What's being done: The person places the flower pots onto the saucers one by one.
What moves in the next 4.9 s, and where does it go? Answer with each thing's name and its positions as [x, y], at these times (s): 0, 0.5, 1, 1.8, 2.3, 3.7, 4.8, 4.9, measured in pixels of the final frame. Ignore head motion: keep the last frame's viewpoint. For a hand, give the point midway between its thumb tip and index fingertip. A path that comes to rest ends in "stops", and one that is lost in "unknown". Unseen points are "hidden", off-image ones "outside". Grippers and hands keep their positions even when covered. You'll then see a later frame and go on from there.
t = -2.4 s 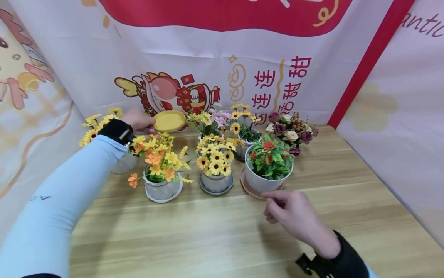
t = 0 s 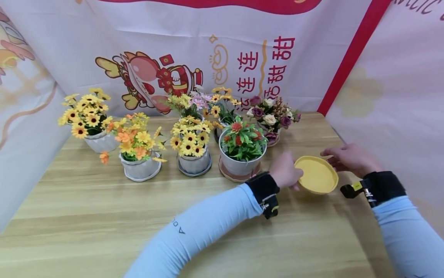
yellow saucer: [316, 175] [295, 173] [291, 167] stops
white ribbed pot of yellow daisies: [93, 123] [93, 123] [93, 123] [93, 123] [93, 123] [93, 123] [76, 103] [75, 93]
left hand: [295, 172] [273, 167] [269, 163] [195, 192] [69, 146] [88, 138] [77, 115] [77, 103]
right hand: [318, 153] [303, 162] [300, 163] [302, 164] stops

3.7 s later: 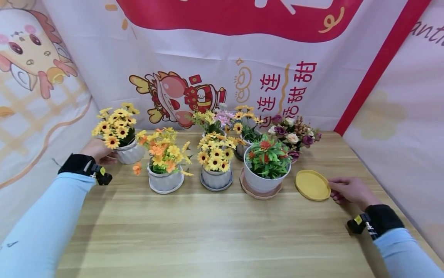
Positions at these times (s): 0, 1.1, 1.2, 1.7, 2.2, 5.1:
white ribbed pot of yellow daisies: [121, 135] [112, 115] [113, 106] [156, 80] [226, 84] hidden
left hand: [117, 147] [113, 126] [115, 115] [154, 90] [218, 90] unknown

